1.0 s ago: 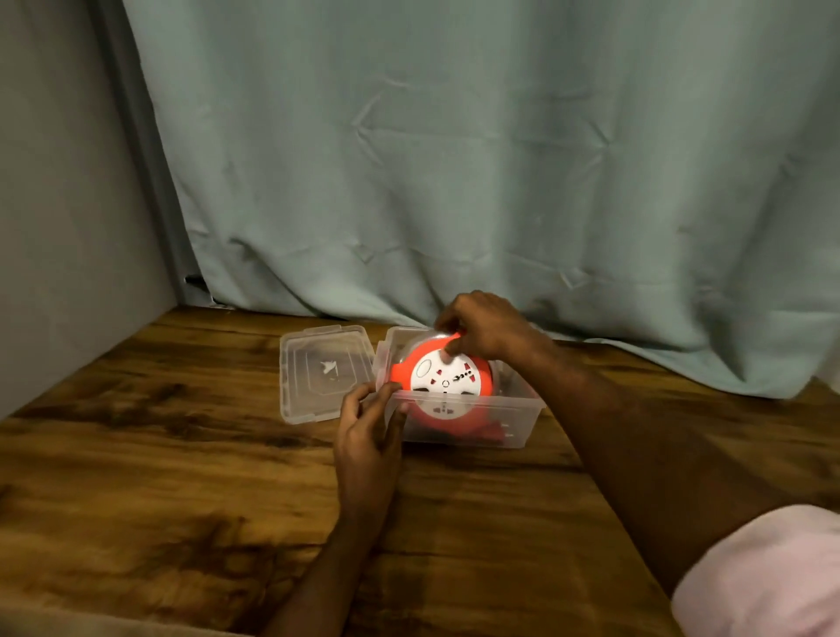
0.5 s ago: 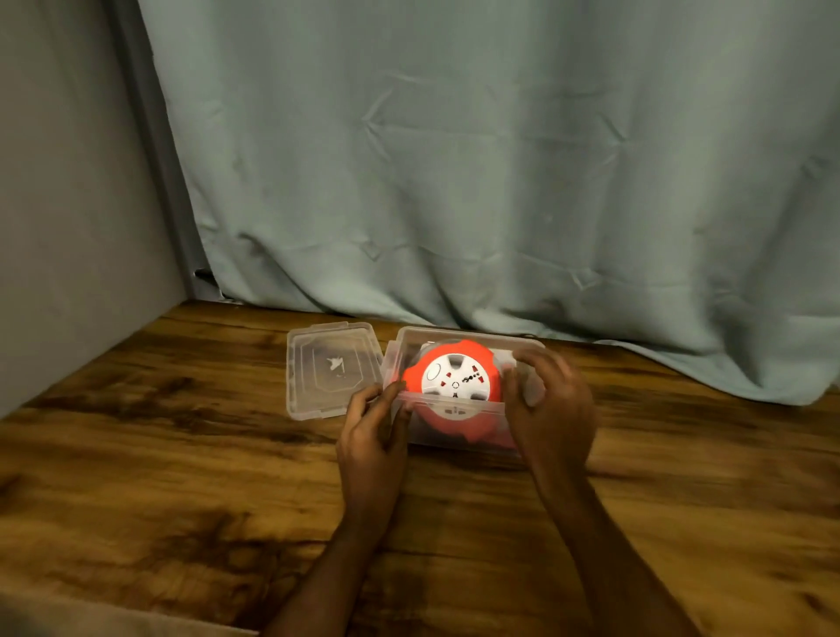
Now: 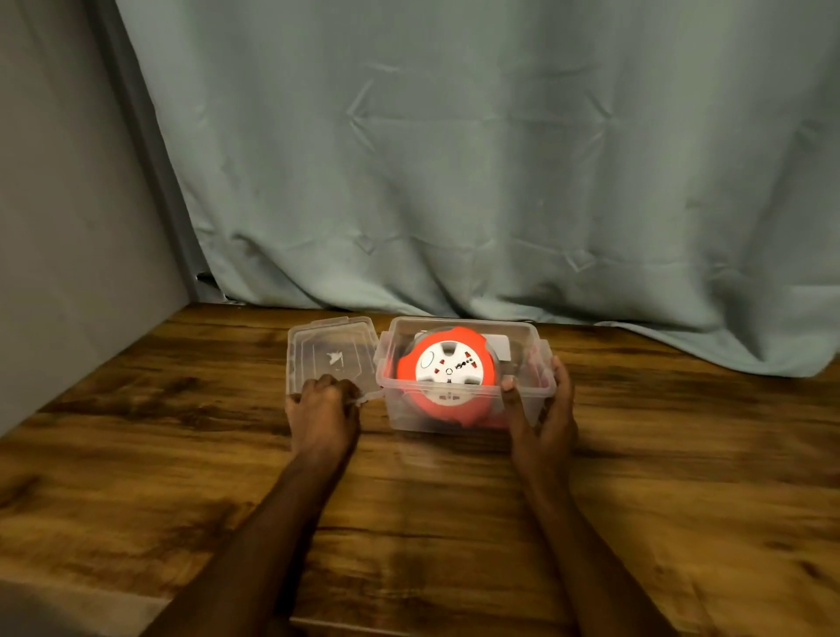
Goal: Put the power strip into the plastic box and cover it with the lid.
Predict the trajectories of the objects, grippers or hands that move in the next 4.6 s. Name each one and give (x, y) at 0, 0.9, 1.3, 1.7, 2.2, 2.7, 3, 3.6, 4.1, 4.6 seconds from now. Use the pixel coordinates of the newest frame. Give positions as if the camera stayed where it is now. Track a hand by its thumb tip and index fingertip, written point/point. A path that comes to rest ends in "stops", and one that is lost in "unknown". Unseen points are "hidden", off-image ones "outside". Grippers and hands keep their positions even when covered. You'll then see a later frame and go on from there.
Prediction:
clear plastic lid: (333, 361) (453, 348) stops
left hand: (357, 404)/(357, 388) (370, 295)/(388, 305) (372, 321)/(372, 339) (394, 334)/(395, 323) (387, 321)/(384, 314) (387, 324)/(391, 324) (394, 318)/(383, 326) (396, 321)/(377, 338) (399, 324)/(389, 343) (387, 332)/(372, 324)
right hand: (507, 381)/(557, 354) (494, 403)/(573, 360) (501, 394)/(556, 356) (516, 384)/(547, 357) (537, 370)/(538, 374) (518, 328)/(525, 340) (521, 325)/(526, 333) (529, 326)/(559, 334) (529, 327)/(557, 323) (531, 330)/(541, 328)

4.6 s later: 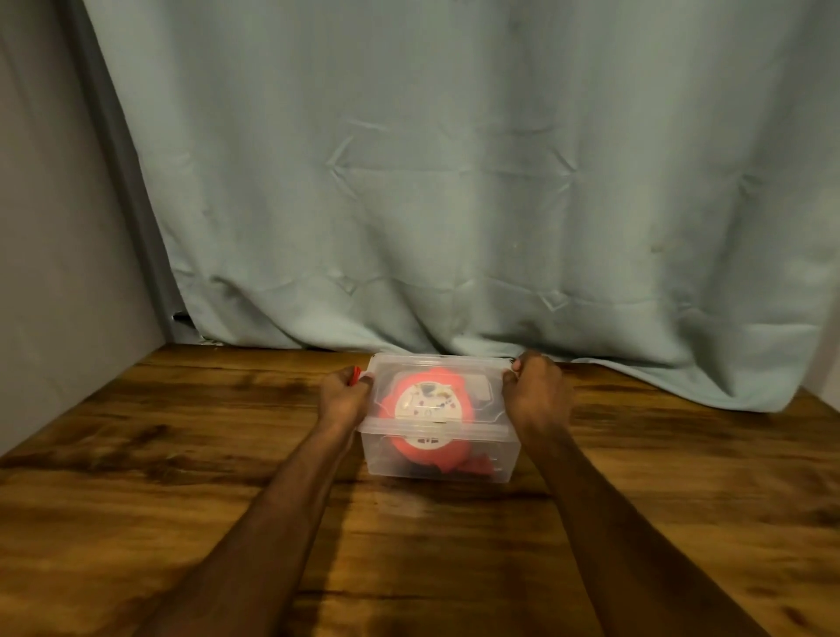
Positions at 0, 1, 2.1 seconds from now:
round red and white power strip reel: (429, 415) (432, 418) (438, 355)
clear plastic lid: (440, 394) (442, 396) (444, 337)
clear plastic box with red latches: (440, 426) (443, 428) (445, 360)
left hand: (367, 375)/(353, 367) (405, 423)/(398, 402) (422, 348)/(411, 332)
right hand: (510, 371)/(520, 369) (477, 439)/(487, 419) (469, 349)/(474, 343)

